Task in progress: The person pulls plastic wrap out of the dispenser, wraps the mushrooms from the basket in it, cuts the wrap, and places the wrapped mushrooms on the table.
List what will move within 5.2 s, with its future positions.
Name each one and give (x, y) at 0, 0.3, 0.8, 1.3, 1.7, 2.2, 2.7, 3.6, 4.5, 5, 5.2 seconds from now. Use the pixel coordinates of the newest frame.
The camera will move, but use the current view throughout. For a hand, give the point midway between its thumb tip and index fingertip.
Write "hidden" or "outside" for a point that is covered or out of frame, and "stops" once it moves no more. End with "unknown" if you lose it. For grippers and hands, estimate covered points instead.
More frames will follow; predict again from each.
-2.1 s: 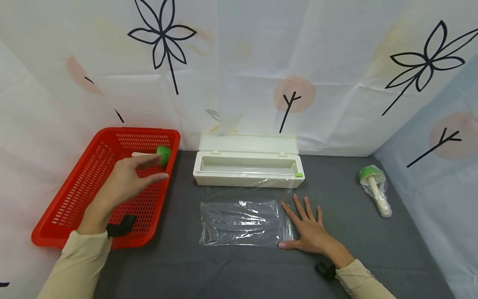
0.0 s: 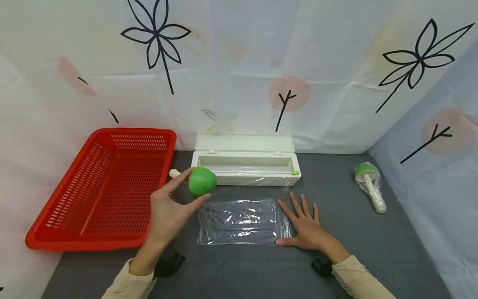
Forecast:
toy mushroom with green cap and white stem: (197, 180) (234, 202) (253, 211) (256, 212) (256, 209) (257, 199) (257, 199) (257, 199) (257, 199) (257, 199) (259, 193)
sheet of clear plastic wrap: (243, 222) (243, 222) (243, 222) (243, 222) (243, 222) (243, 222) (245, 220) (245, 189) stops
left hand: (199, 182) (236, 204) (260, 214) (265, 215) (259, 212) (216, 226) (205, 241) (206, 179) stops

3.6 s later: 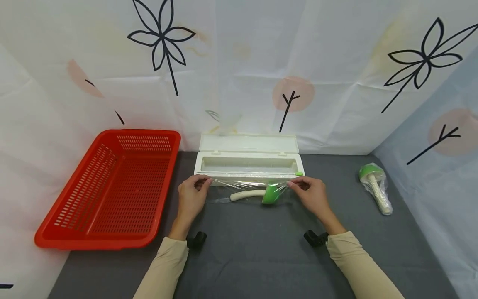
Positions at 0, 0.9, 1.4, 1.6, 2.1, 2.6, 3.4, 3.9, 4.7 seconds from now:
toy mushroom with green cap and white stem: (261, 194) (261, 194) (261, 194) (263, 192) (263, 194) (261, 193) (261, 194) (260, 191) (266, 170)
sheet of clear plastic wrap: (249, 189) (248, 189) (249, 189) (250, 190) (250, 192) (250, 192) (251, 192) (251, 191) (253, 169)
left hand: (210, 180) (210, 179) (213, 181) (213, 181) (214, 182) (223, 187) (222, 187) (224, 184) (220, 161)
right hand: (289, 185) (287, 182) (285, 183) (284, 182) (283, 183) (274, 191) (277, 197) (280, 186) (288, 163)

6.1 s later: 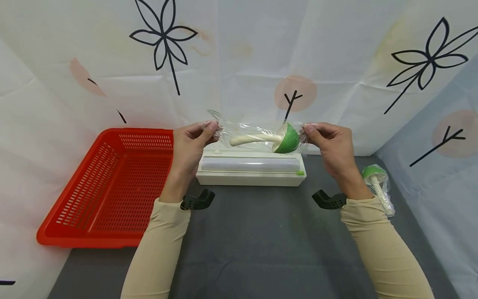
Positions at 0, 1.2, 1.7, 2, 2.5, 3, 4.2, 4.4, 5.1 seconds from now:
toy mushroom with green cap and white stem: (273, 139) (279, 149) (277, 185) (267, 189) (266, 205) (258, 208) (263, 189) (262, 190) (259, 191)
sheet of clear plastic wrap: (261, 137) (263, 144) (263, 178) (257, 184) (256, 200) (251, 201) (256, 189) stops
left hand: (216, 124) (217, 130) (240, 180) (248, 197) (242, 214) (246, 211) (241, 191) (237, 200) (232, 191)
right hand: (305, 126) (307, 131) (293, 169) (287, 175) (273, 199) (264, 204) (273, 191) (278, 190) (269, 196)

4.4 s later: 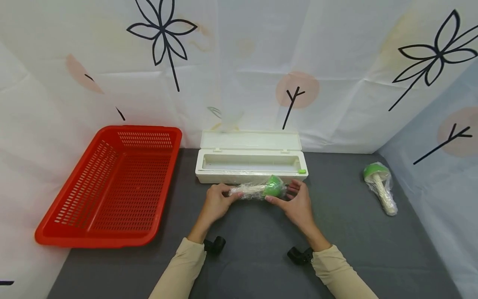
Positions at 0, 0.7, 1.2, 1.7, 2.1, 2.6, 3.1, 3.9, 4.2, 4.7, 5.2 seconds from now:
small green slide cutter of the dispenser: (302, 171) (302, 171) (302, 171) (302, 171) (302, 171) (302, 171) (295, 171) (283, 171) stops
left hand: (238, 199) (233, 189) (234, 193) (223, 185) (211, 167) (204, 166) (204, 167) (205, 167) (204, 167) (205, 166) (254, 166)
right hand: (280, 188) (270, 194) (269, 192) (281, 186) (294, 169) (298, 171) (295, 172) (289, 173) stops

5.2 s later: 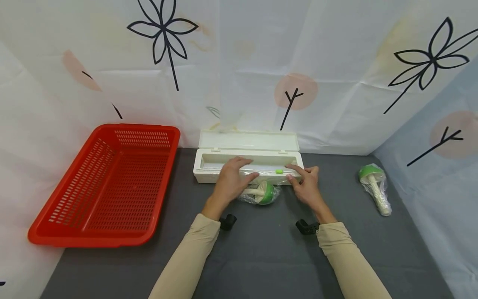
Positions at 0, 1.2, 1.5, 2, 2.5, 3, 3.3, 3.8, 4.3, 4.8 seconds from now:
small green slide cutter of the dispenser: (279, 172) (265, 171) (251, 171) (230, 169) (229, 170) (228, 170) (215, 170) (198, 169) stops
left hand: (253, 166) (265, 171) (251, 172) (227, 170) (208, 163) (210, 163) (204, 164) (194, 166) (221, 190) (232, 191)
right hand: (286, 173) (286, 174) (287, 174) (286, 174) (287, 174) (287, 174) (287, 175) (288, 173) (281, 191) (268, 197)

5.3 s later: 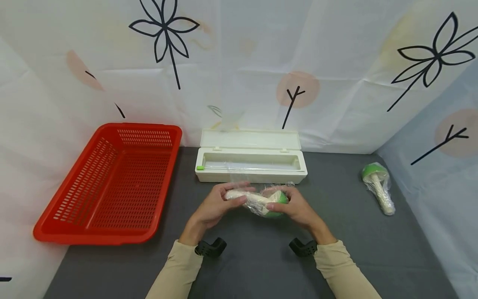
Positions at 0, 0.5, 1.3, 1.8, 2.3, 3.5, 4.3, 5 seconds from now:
toy mushroom with green cap and white stem: (263, 201) (265, 197) (263, 199) (263, 196) (265, 196) (265, 201) (274, 205) (287, 203)
sheet of clear plastic wrap: (258, 199) (259, 198) (260, 199) (261, 197) (263, 197) (264, 203) (274, 208) (287, 207)
left hand: (249, 195) (253, 196) (255, 204) (255, 197) (256, 197) (260, 219) (272, 222) (164, 187)
right hand: (263, 200) (264, 191) (262, 189) (262, 188) (270, 181) (267, 183) (271, 189) (284, 186)

